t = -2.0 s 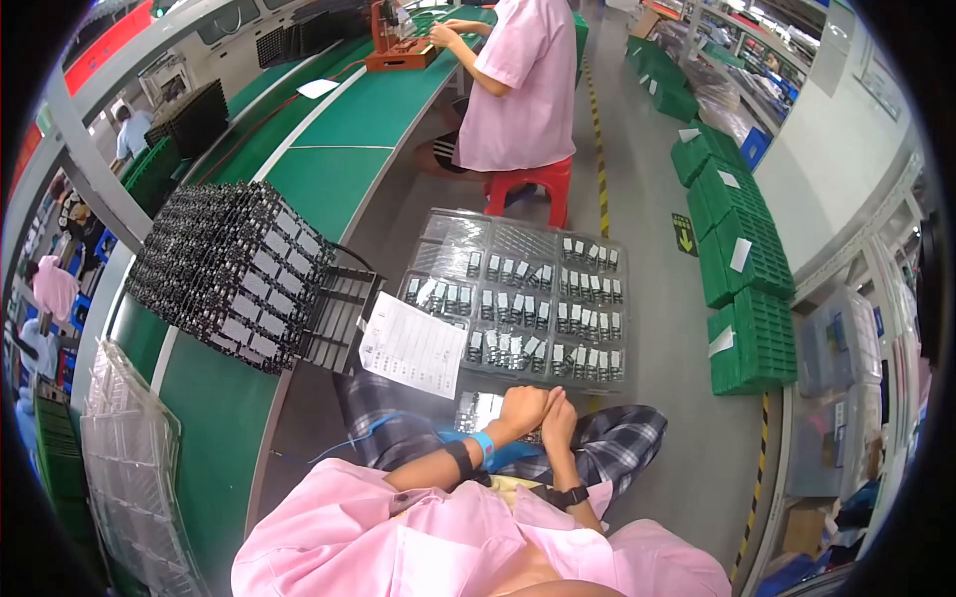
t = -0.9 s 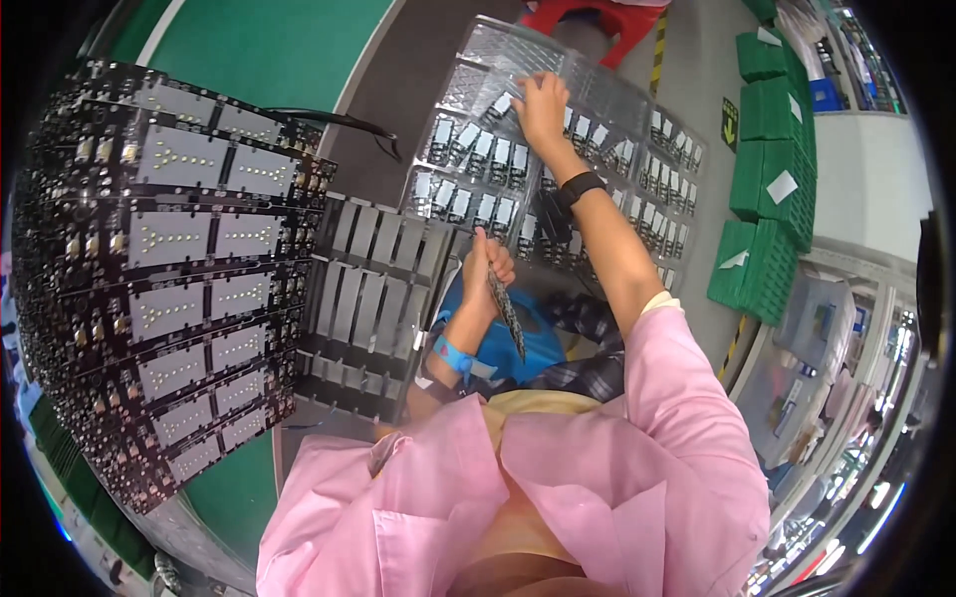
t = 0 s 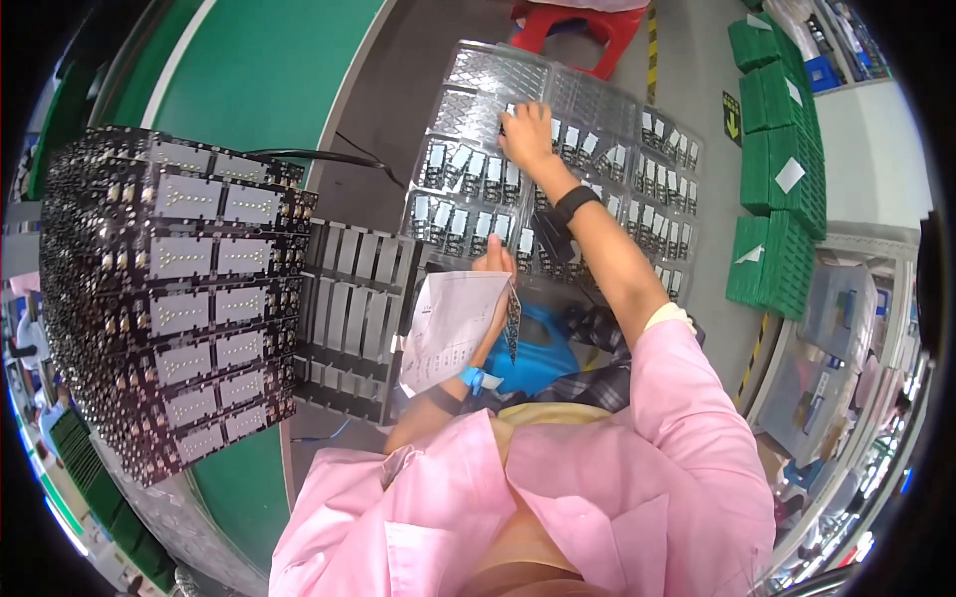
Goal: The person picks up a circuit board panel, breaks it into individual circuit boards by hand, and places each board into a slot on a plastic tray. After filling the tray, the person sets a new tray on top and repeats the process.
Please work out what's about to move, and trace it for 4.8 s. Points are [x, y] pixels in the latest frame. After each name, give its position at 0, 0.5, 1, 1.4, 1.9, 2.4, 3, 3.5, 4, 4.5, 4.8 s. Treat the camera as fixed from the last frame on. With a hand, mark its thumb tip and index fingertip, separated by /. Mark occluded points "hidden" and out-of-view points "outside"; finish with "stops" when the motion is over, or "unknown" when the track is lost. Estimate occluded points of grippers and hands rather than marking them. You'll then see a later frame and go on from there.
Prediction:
small circuit board: hidden hidden hidden hidden [633, 343] [656, 309] [487, 104] [485, 120] stops
circuit board piece: [512, 310] [533, 327] [560, 338] [561, 346] [560, 343] [549, 318] [534, 300] [521, 285] [543, 332] [542, 340] [560, 355]
left hand: [493, 242]/[506, 269] [603, 297]/[596, 284] [613, 337]/[582, 339] [618, 342]/[588, 344] [602, 311]/[578, 321] [552, 264]/[549, 298] [484, 262]/[491, 293] [513, 251]/[508, 276] [589, 307]/[576, 305] [589, 319]/[565, 326] [597, 323]/[572, 329]
right hand: [503, 136]/[502, 116] [603, 309]/[590, 295] [608, 328]/[600, 331] [622, 331]/[603, 335] [636, 332]/[616, 342] [643, 310]/[658, 292] [478, 110]/[495, 96] [531, 201]/[537, 205] [591, 314]/[579, 320] [589, 314]/[576, 320] [598, 317]/[581, 322]

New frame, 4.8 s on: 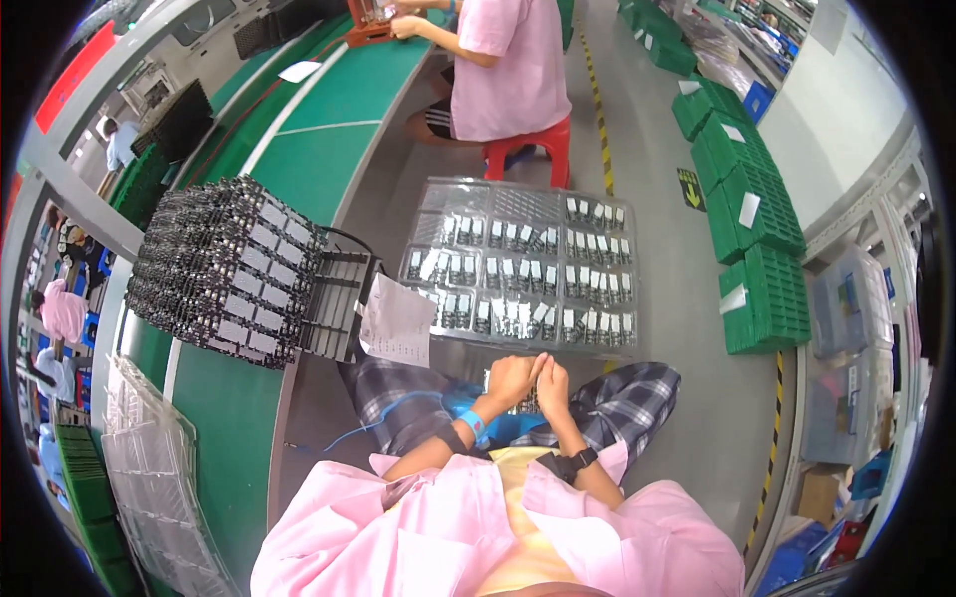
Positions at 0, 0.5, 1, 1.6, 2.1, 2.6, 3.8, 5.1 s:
small circuit board: hidden [597, 355] [445, 217] [435, 229] stops
circuit board piece: [523, 396] [504, 375] [491, 367] [490, 366] [528, 389] [533, 391] [481, 352] [528, 358]
left hand: [545, 357]/[530, 372] [505, 323]/[508, 354] [481, 324]/[487, 350] [477, 322]/[484, 350] [533, 353]/[528, 349] [538, 362]/[523, 373] [467, 326]/[481, 331] [532, 332]/[527, 348]
right hand: [549, 356]/[540, 368] [612, 326]/[596, 342] [439, 219]/[445, 207] [437, 234]/[446, 219] [535, 369]/[526, 375] [549, 362]/[548, 373] [435, 225]/[439, 210] [550, 340]/[539, 356]

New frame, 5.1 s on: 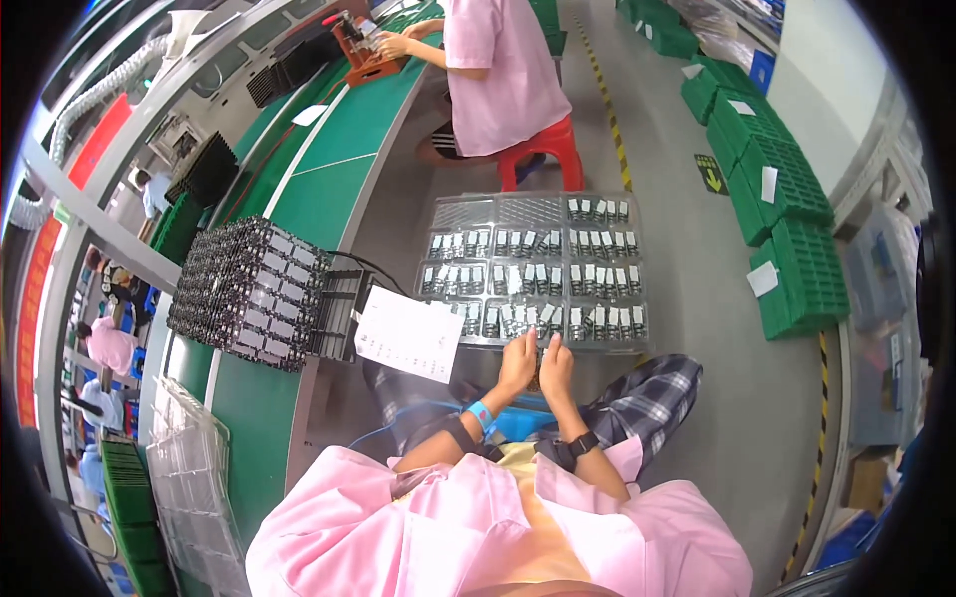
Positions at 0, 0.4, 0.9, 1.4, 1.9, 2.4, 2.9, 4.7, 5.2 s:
circuit board piece: [535, 358] [514, 362] [522, 224] [549, 212] stops
small circuit board: hidden [581, 370] [591, 352] [558, 358] [584, 329] [532, 204] [543, 202] [538, 212] [538, 212]
left hand: [534, 331]/[533, 349] [511, 338]/[519, 352] [520, 207]/[523, 213] [555, 220]/[549, 197] [579, 326]/[584, 323] [524, 200]/[521, 193] [542, 206]/[536, 195] [241, 330]/[227, 324] [242, 318]/[229, 310]
right hand: [553, 338]/[546, 356] [594, 348]/[579, 359] [593, 345]/[596, 341] [551, 358]/[555, 342] [579, 336]/[596, 324] [540, 373]/[545, 363] [539, 388]/[545, 378] [544, 390]/[547, 384] [543, 394]/[546, 389]

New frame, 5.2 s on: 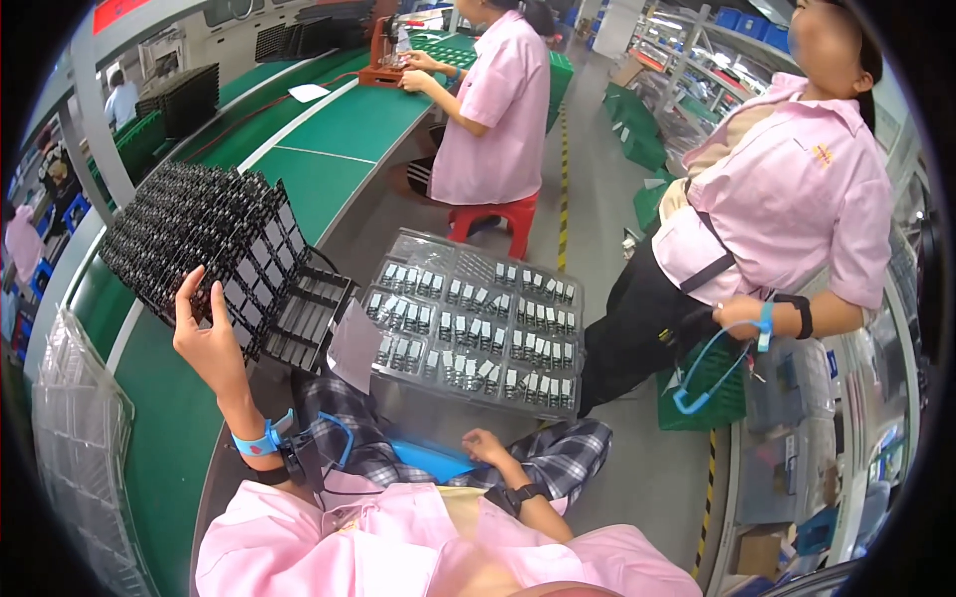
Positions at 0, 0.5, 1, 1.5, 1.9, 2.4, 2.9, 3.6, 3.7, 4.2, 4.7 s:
circuit board panel: [257, 272] [315, 227] [492, 420] [514, 382] [496, 394] [489, 399] [489, 401] [532, 423] [514, 430] stops
circuit board strip: hidden hidden hidden hidden hidden hidden hidden [442, 377] [430, 362] [448, 344] [439, 345]
left hand: [210, 285]/[198, 269] [223, 272]/[211, 253] [440, 381]/[452, 348] [489, 375]/[487, 340] [486, 386]/[483, 362] [481, 387]/[475, 371] [479, 391]/[468, 377] [447, 366]/[431, 355] [430, 344]/[417, 334] [439, 336]/[441, 327] [461, 364]/[450, 348]
right hand: [462, 443]/[464, 438] [465, 415]/[454, 414] [542, 392]/[498, 383] [524, 393]/[537, 367] [505, 402]/[521, 381] [497, 404]/[509, 389] unknown

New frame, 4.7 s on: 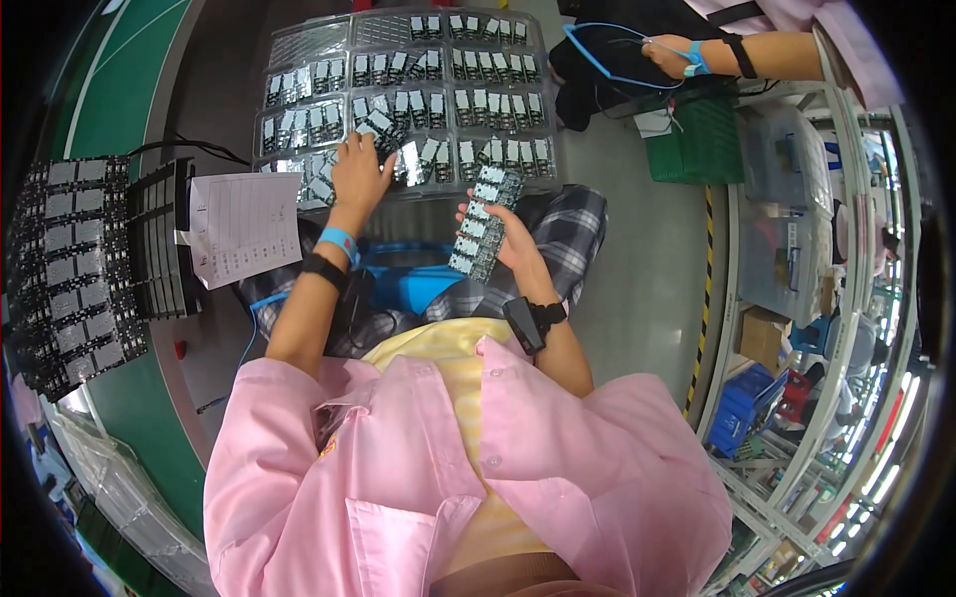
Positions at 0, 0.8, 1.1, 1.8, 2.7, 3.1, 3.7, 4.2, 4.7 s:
circuit board panel: [485, 222] [451, 221] [436, 234] [433, 191] [427, 224] [409, 230] [366, 179] [342, 170] [356, 157]
small circuit board: hidden hidden hidden hidden hidden hidden [467, 67] [410, 30] [404, 26]
left hand: [395, 158]/[375, 143] [418, 229]/[434, 205] [406, 229]/[424, 210] [416, 171]/[419, 178] [418, 185]/[409, 200] [442, 180]/[432, 199] [349, 127]/[357, 159] [324, 127]/[332, 161] [341, 119]/[343, 154]
right hand: [485, 209]/[469, 195] [486, 187]/[518, 184] [477, 196]/[480, 198] [460, 195]/[461, 179] [470, 187]/[476, 198] [461, 185]/[468, 198] [468, 51]/[458, 71] [407, 28]/[416, 18] [396, 34]/[408, 22]

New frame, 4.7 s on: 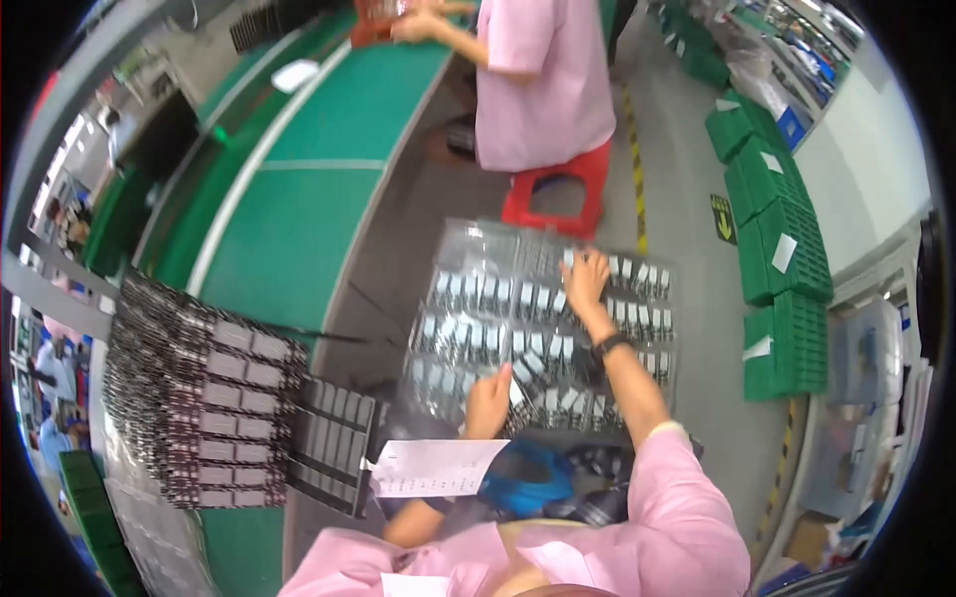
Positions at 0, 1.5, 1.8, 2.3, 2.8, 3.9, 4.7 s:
circuit board panel: [512, 403] [537, 441] [514, 423] [505, 446] [490, 439] [528, 452] [539, 463]
small circuit board: hidden hidden [604, 418] [609, 314] [554, 255] [553, 272] [553, 272]
left hand: [508, 366]/[500, 392] [566, 412]/[557, 424] [499, 384]/[513, 401] [493, 413]/[500, 420] [478, 404]/[489, 399] [538, 420]/[529, 420] [558, 434]/[544, 441]
right hand: [560, 266]/[572, 255] [587, 397]/[573, 421] [620, 378]/[609, 396] [611, 291]/[615, 283] [550, 256]/[565, 246] [556, 432]/[551, 432] [565, 417]/[558, 431]

